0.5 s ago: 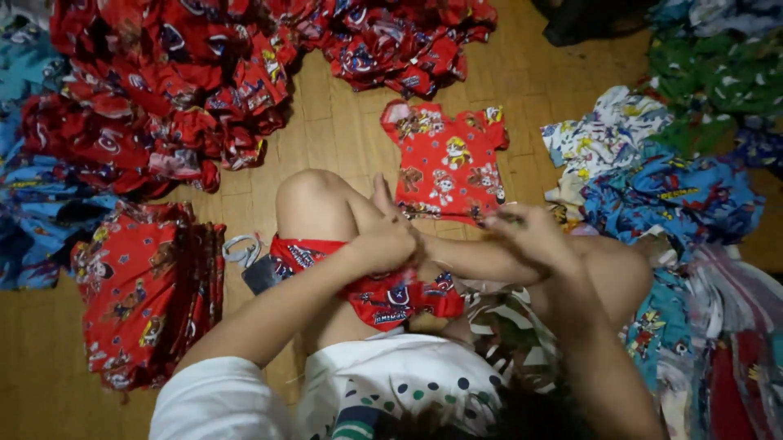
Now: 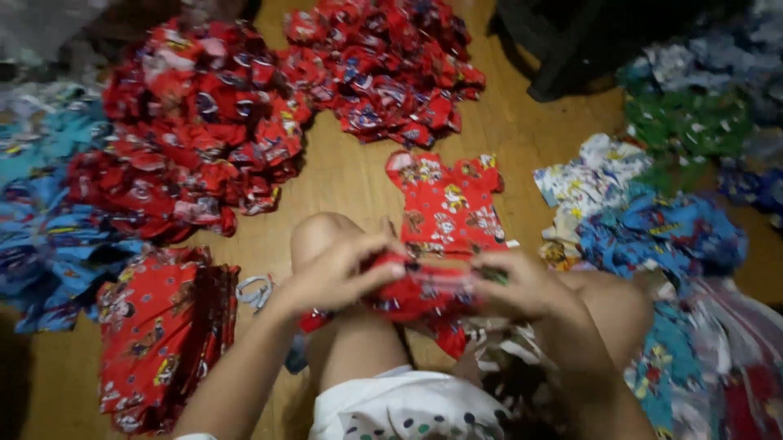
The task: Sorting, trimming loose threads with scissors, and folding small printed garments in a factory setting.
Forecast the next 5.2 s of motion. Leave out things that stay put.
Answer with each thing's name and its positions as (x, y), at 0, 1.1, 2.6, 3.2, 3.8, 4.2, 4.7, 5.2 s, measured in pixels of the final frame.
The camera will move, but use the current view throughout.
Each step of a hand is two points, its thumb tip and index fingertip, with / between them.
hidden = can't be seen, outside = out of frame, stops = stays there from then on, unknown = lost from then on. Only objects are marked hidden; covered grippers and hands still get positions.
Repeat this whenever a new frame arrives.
green-handled thread snips: (492, 274) (504, 261) (575, 224) (561, 201) (599, 172) (603, 250) (589, 248) (692, 225)
red Captain America print garment: (410, 297) (377, 333) stops
red Paw Patrol print garment: hidden (277, 114) (343, 279) stops
red Paw Patrol print shorts: hidden hidden (493, 59) (505, 45) (579, 103) (548, 214) (488, 234) (520, 237)
left hand: (400, 277)/(403, 264) (281, 115)/(280, 114) (346, 160)/(329, 140) (471, 75)/(476, 57) (551, 75)/(545, 61) (496, 191)/(497, 176) (469, 175)/(482, 166) (438, 189)/(458, 202)
right hand: (473, 292)/(467, 272) (485, 263)/(488, 255) (552, 225)/(551, 221) (549, 195)/(547, 193) (579, 170)/(591, 161) (587, 223)/(591, 229) (561, 245)/(552, 222) (642, 239)/(642, 204)

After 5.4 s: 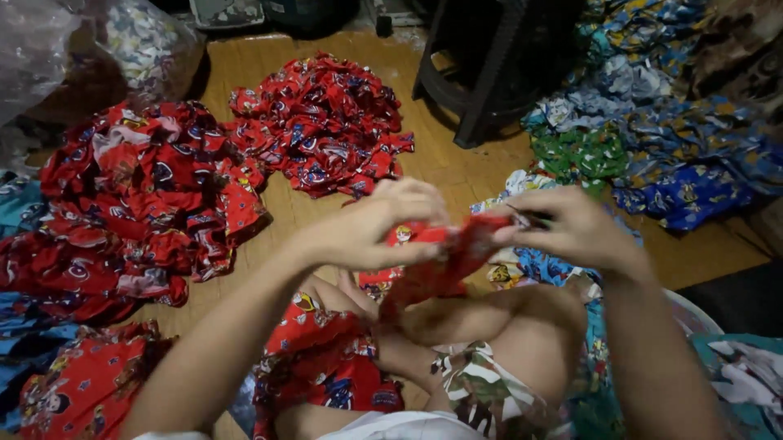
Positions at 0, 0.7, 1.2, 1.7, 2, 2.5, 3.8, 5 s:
green-handled thread snips: (532, 220) (538, 230) (566, 184) outside (764, 414) (624, 364) (449, 227) (254, 229)
red Paw Patrol print shorts: (434, 257) (441, 247) (468, 218) (616, 342) (593, 356) (552, 326) (394, 218) (133, 258)
small red Paw Patrol T-shirt: (377, 279) (377, 279) (377, 279) (377, 279) (377, 279) (377, 279) (372, 186) (123, 262)
left hand: (430, 255)/(437, 245) (396, 238)/(397, 219) (441, 184)/(438, 169) (583, 378)/(625, 379) (591, 422)/(587, 404) (537, 304)/(520, 292) (356, 228)/(355, 231) (124, 297)/(102, 281)
right hand: (505, 249)/(495, 222) (530, 244)/(535, 227) (547, 202)/(552, 183) (782, 416)/outside (693, 386)/(702, 373) (608, 354)/(616, 355) (435, 222)/(438, 221) (221, 216)/(234, 206)

